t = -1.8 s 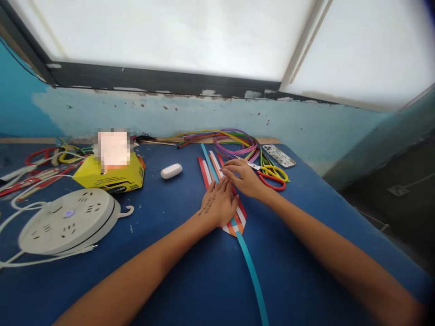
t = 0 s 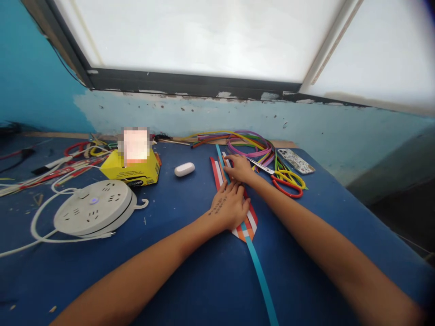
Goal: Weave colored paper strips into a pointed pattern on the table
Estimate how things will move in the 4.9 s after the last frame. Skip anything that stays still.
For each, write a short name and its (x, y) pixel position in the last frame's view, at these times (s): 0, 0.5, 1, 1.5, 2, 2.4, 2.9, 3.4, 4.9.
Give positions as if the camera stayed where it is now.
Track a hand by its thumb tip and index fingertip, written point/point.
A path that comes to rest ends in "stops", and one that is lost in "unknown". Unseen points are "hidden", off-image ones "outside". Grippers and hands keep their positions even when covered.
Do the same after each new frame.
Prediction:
right hand: (225, 167)/(224, 159) (221, 161)/(220, 154) (221, 160)/(219, 152) (226, 159)/(223, 152) (225, 160)/(224, 157) (221, 160)/(221, 158) (222, 159)/(220, 153) (221, 159)/(220, 153) (218, 161)/(218, 159)

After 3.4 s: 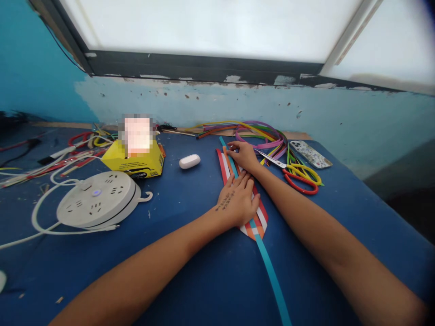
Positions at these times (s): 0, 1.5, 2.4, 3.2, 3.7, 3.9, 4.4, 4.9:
right hand: (228, 151)/(226, 144) (224, 153)/(224, 150) (226, 154)/(225, 150) (224, 152)/(228, 150) (230, 154)/(223, 153) (230, 153)/(225, 151) stops

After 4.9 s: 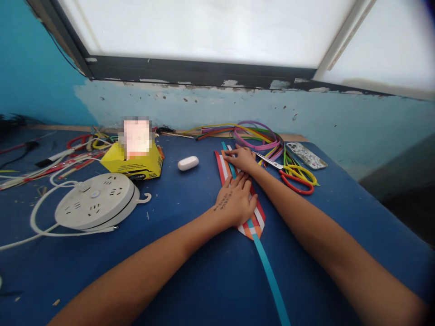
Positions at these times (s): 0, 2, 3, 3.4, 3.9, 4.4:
left hand: (257, 195)/(252, 181) (257, 200)/(254, 179) (264, 201)/(255, 178) (259, 200)/(254, 178) (266, 205)/(256, 177) (268, 207)/(256, 176)
right hand: (224, 157)/(225, 152) (265, 218)/(288, 222) (259, 221)/(271, 220) (259, 219)/(266, 218) (280, 163)/(281, 169) (277, 144)/(280, 144)

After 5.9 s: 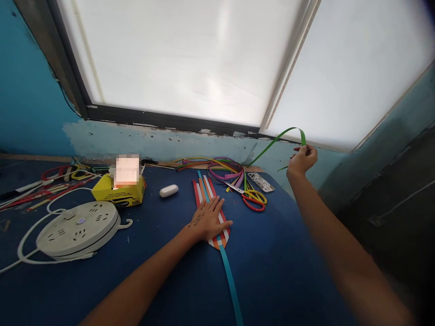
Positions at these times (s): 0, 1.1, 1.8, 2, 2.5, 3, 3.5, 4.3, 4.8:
green paper strip: (289, 129) (242, 170) (207, 190) (205, 183) (196, 180) (234, 191) (260, 208) (279, 205) (278, 202)
left hand: (233, 221)/(224, 200) (220, 215)/(226, 203) (220, 193)/(221, 188) (208, 176)/(210, 177) (206, 177)/(207, 176) (217, 186)/(216, 190) (227, 200)/(228, 202) (214, 206)/(214, 205) (219, 211)/(215, 209)
right hand: (303, 144)/(295, 141) (252, 184)/(248, 182) (241, 198)/(236, 199) (239, 197)/(239, 203) (258, 182)/(255, 179) (244, 195)/(233, 189) (232, 203)/(227, 194) (243, 208)/(252, 213) (246, 203)/(255, 210)

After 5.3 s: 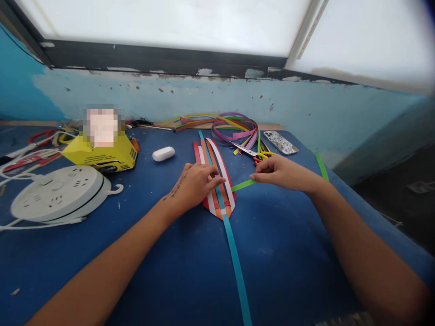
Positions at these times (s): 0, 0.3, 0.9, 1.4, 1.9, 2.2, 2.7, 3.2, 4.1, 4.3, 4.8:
green paper strip: (306, 177) (307, 183) (315, 195) (311, 191) (292, 183) (287, 183) (286, 186) (277, 188) (275, 188) stops
left hand: (224, 178)/(218, 178) (222, 182)/(219, 178) (220, 179)/(218, 172) (220, 178)/(216, 165) (219, 178)/(217, 167) (217, 176)/(217, 166) (208, 172)/(214, 163) (210, 174)/(208, 166) (204, 192)/(201, 185) (203, 195)/(198, 194) (203, 197)/(198, 195)
right hand: (250, 180)/(261, 185) (245, 184)/(256, 189) (238, 187)/(250, 193) (240, 189)/(245, 191) (236, 189)/(239, 191) (232, 190)/(234, 192) (233, 191)/(234, 189) (217, 200)/(214, 199) (221, 198)/(216, 199) (221, 200)/(216, 199) (218, 198)/(213, 201)

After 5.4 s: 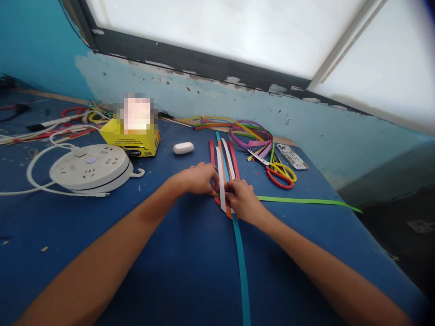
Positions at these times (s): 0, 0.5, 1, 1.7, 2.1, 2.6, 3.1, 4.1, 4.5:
green paper strip: (285, 200) (286, 199) (285, 197) (283, 199) (282, 198) (277, 198) (284, 199) (276, 188) (277, 187)
left hand: (213, 195)/(217, 193) (215, 196)/(217, 193) (215, 196)/(214, 193) (200, 195)/(202, 195) (211, 201)/(206, 193) (202, 195)/(196, 196) (213, 193)/(204, 192) (216, 186)/(206, 185) (224, 185)/(215, 174)
right hand: (227, 193)/(223, 198) (226, 194)/(222, 195) (226, 191)/(224, 195) (235, 186)/(231, 188) (235, 186)/(232, 187) (248, 173)/(247, 175) (238, 180)/(234, 176) (238, 185)/(234, 186) (239, 186)/(234, 187)

